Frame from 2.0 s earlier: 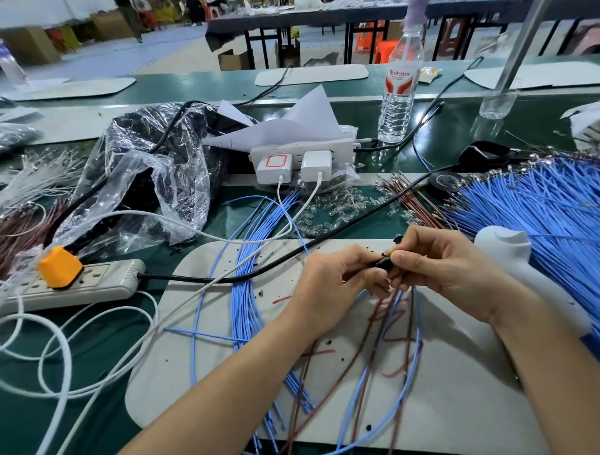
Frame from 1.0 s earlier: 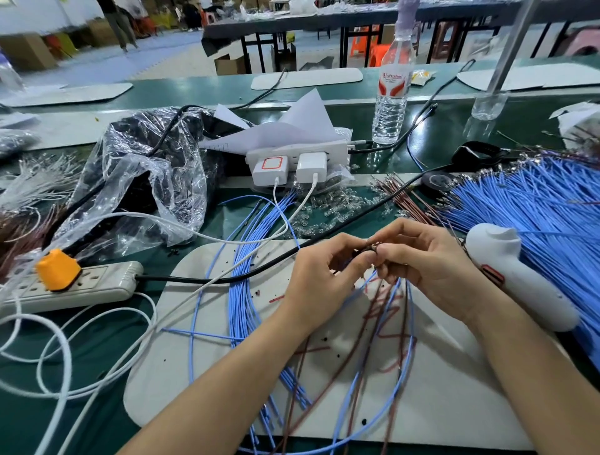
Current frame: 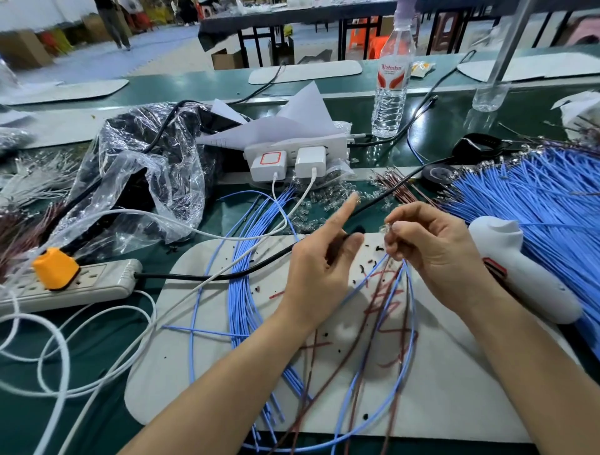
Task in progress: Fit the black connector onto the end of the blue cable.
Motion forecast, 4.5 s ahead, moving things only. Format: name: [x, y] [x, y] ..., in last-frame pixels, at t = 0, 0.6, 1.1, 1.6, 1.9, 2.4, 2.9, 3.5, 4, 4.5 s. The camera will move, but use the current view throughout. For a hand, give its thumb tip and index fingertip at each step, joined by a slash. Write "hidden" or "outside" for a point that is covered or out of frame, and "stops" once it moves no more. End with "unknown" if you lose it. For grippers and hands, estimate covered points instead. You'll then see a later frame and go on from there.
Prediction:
black connector with attached cables: [354, 232] [356, 229] [360, 236] [371, 256] [372, 256] [375, 240] [373, 238] [414, 199] [373, 233] [367, 250]
left hand: [358, 234]/[352, 191] [351, 236]/[364, 221] [360, 246]/[369, 225] [377, 267]/[379, 256] [377, 266]/[379, 257] [378, 245]/[380, 232] [371, 241]/[379, 230] [360, 239]/[369, 206] [381, 230]/[376, 220] [375, 247]/[374, 238]
right hand: [389, 225]/[389, 220] [376, 227]/[376, 222] [373, 235]/[375, 232] [381, 249]/[378, 252] [383, 256]/[379, 256] [390, 229]/[383, 233] [393, 228]/[361, 243] [425, 186]/[396, 189] [388, 224]/[386, 226] [375, 237]/[375, 255]

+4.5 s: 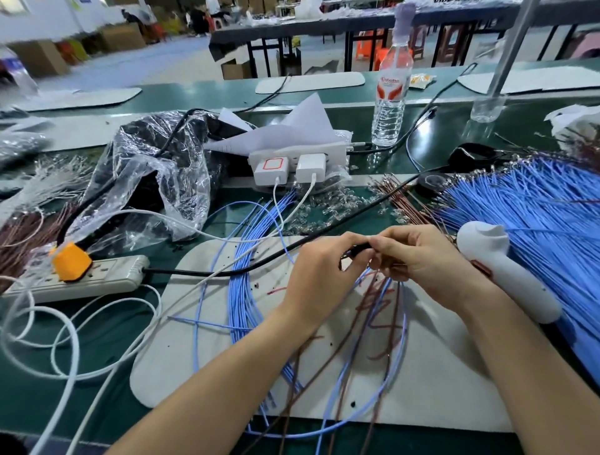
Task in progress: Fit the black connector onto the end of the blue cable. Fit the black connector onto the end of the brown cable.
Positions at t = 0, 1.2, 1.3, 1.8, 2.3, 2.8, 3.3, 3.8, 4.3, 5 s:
black connector with attached cables: [359, 250] [404, 235] [403, 234] [407, 245] [397, 245] [396, 246] [401, 242] [401, 242] hidden hidden
thin blue cable: hidden hidden hidden hidden hidden hidden hidden [258, 241] [415, 251] [387, 235]
left hand: [367, 248]/[367, 239] [306, 352]/[318, 344] [319, 390]/[321, 370] [402, 354]/[397, 318] [232, 240]/[228, 247] [230, 223]/[230, 228] [245, 263]/[274, 258] [243, 249]/[252, 251] [383, 265]/[403, 249] [154, 229]/[153, 226]
right hand: [368, 238]/[368, 255] [410, 222]/[423, 225] [409, 218]/[419, 222] [396, 240]/[386, 235] [385, 240]/[383, 228] [387, 241]/[383, 227] [333, 264]/[331, 263] [337, 257]/[330, 247] [359, 236]/[344, 266] [367, 234]/[370, 224]

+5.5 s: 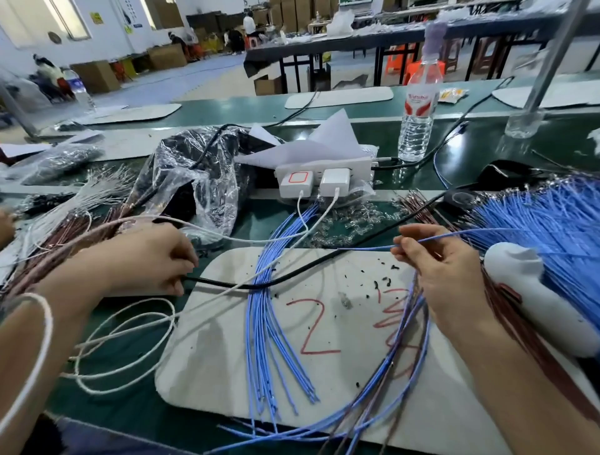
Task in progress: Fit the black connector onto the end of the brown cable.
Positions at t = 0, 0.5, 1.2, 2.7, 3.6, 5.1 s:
small black connector: hidden [355, 249] [362, 258] [363, 256] [465, 220] [355, 245]
thin blue cable: [436, 237] [460, 234] [452, 242] [460, 274] [358, 210] [260, 237]
left hand: [191, 266]/[197, 274] [356, 260]/[355, 247] [368, 267]/[365, 250] [366, 264]/[355, 252] [242, 220]/[255, 204] [355, 253]/[360, 244]
right hand: [404, 236]/[400, 231] [428, 223]/[411, 228] [465, 226]/[433, 226] [387, 238]/[362, 239] [464, 214]/[476, 212] [560, 262]/[545, 244]

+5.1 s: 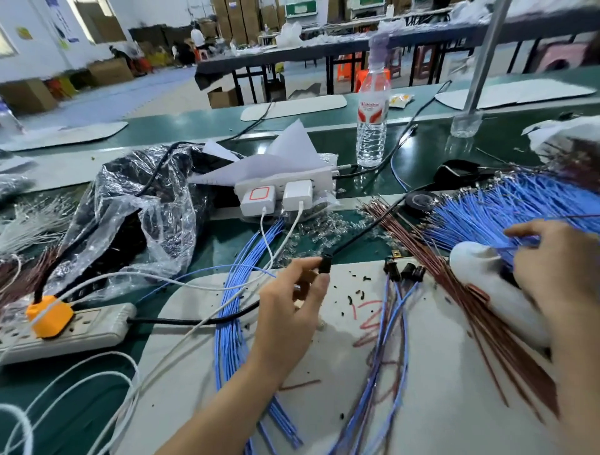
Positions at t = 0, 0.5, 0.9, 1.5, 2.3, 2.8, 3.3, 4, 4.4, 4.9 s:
black connector with attached cables: [391, 269] [391, 269] [391, 269] [391, 269] [391, 269] [391, 267] [382, 238] [352, 257] stops
small black connector: [324, 265] [320, 264] [330, 270] [268, 243] [233, 225] [269, 237] [275, 239] [281, 242] [313, 264] [330, 279]
thin blue cable: [220, 268] [225, 265] [230, 268] [200, 273] [187, 274] [199, 272] [203, 272] [199, 274] [208, 265] [230, 257]
thin blue cable: hidden [593, 217] [464, 221] [392, 244] [593, 219] hidden hidden hidden hidden hidden
thin brown cable: hidden hidden hidden hidden hidden hidden hidden [452, 289] [467, 305] [389, 222]
left hand: [326, 273]/[329, 263] [328, 270]/[328, 265] [333, 275]/[341, 262] [269, 245]/[284, 242] [238, 234]/[246, 222] [269, 244]/[278, 231] [276, 247]/[283, 233] [283, 248]/[288, 238] [315, 271]/[320, 263] [328, 284]/[351, 269]
right hand: [517, 255]/[502, 239] [535, 230]/[539, 234] [378, 234]/[375, 235] [398, 246]/[395, 234] [598, 232]/outside [376, 271]/[397, 269] [374, 245]/[390, 245] [422, 249]/[427, 244] [417, 190]/[421, 198] [391, 218]/[388, 223]

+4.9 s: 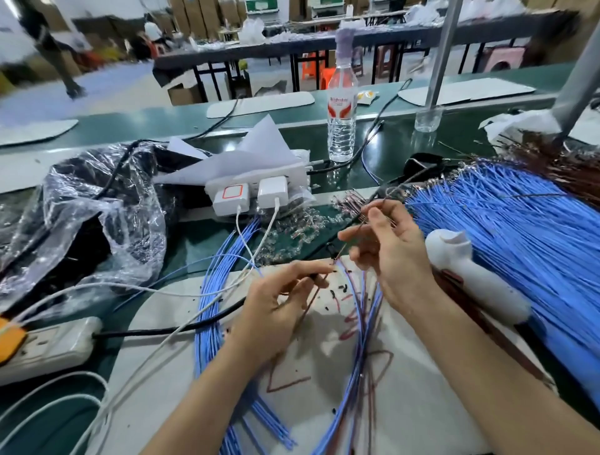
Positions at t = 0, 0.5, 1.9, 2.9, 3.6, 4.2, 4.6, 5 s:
small black connector: [314, 274] [310, 278] [307, 272] [317, 266] [315, 263] [309, 276] [304, 271] [291, 258]
thin brown cable: [367, 214] [418, 196] [417, 236] [411, 256] [415, 245] [410, 247] [410, 244] [290, 298]
left hand: [312, 280]/[335, 263] [311, 286]/[329, 267] [312, 277]/[320, 257] [310, 275]/[306, 266] [301, 266]/[299, 266] [319, 279]/[312, 267] [308, 275]/[308, 269] [301, 262]/[295, 255]
right hand: [369, 210]/[367, 215] [350, 221]/[349, 224] [328, 234]/[325, 236] [315, 250]/[314, 256] [315, 247]/[320, 248] [302, 261]/[322, 258] [345, 217]/[347, 255] [293, 269]/[309, 265]

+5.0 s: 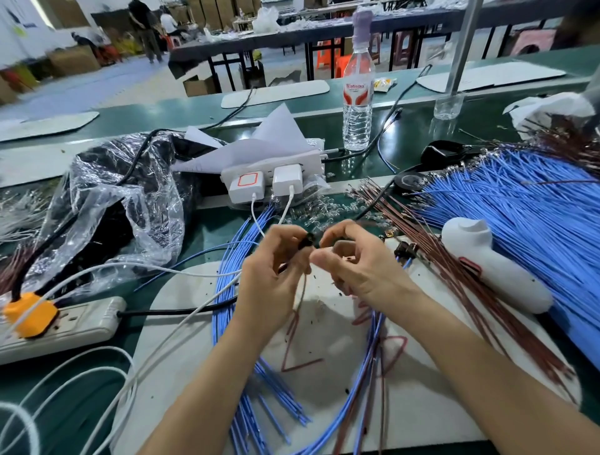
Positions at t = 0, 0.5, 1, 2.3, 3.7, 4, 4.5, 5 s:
small black connector: [306, 242] [272, 228] [296, 241] [323, 250] stops
thin brown cable: [304, 281] [314, 298] [316, 316] [315, 332] [330, 328] [325, 329] [328, 333] [349, 332]
left hand: [315, 246]/[310, 239] [276, 233]/[285, 227] [297, 243]/[308, 228] [325, 254]/[329, 236] [317, 254]/[320, 237] stops
right hand: [307, 253]/[323, 250] [309, 304]/[316, 307] [303, 285]/[306, 302] [313, 260]/[322, 254] [318, 257]/[313, 248] [317, 261]/[315, 254] [317, 259]/[317, 250] [317, 260]/[318, 259]

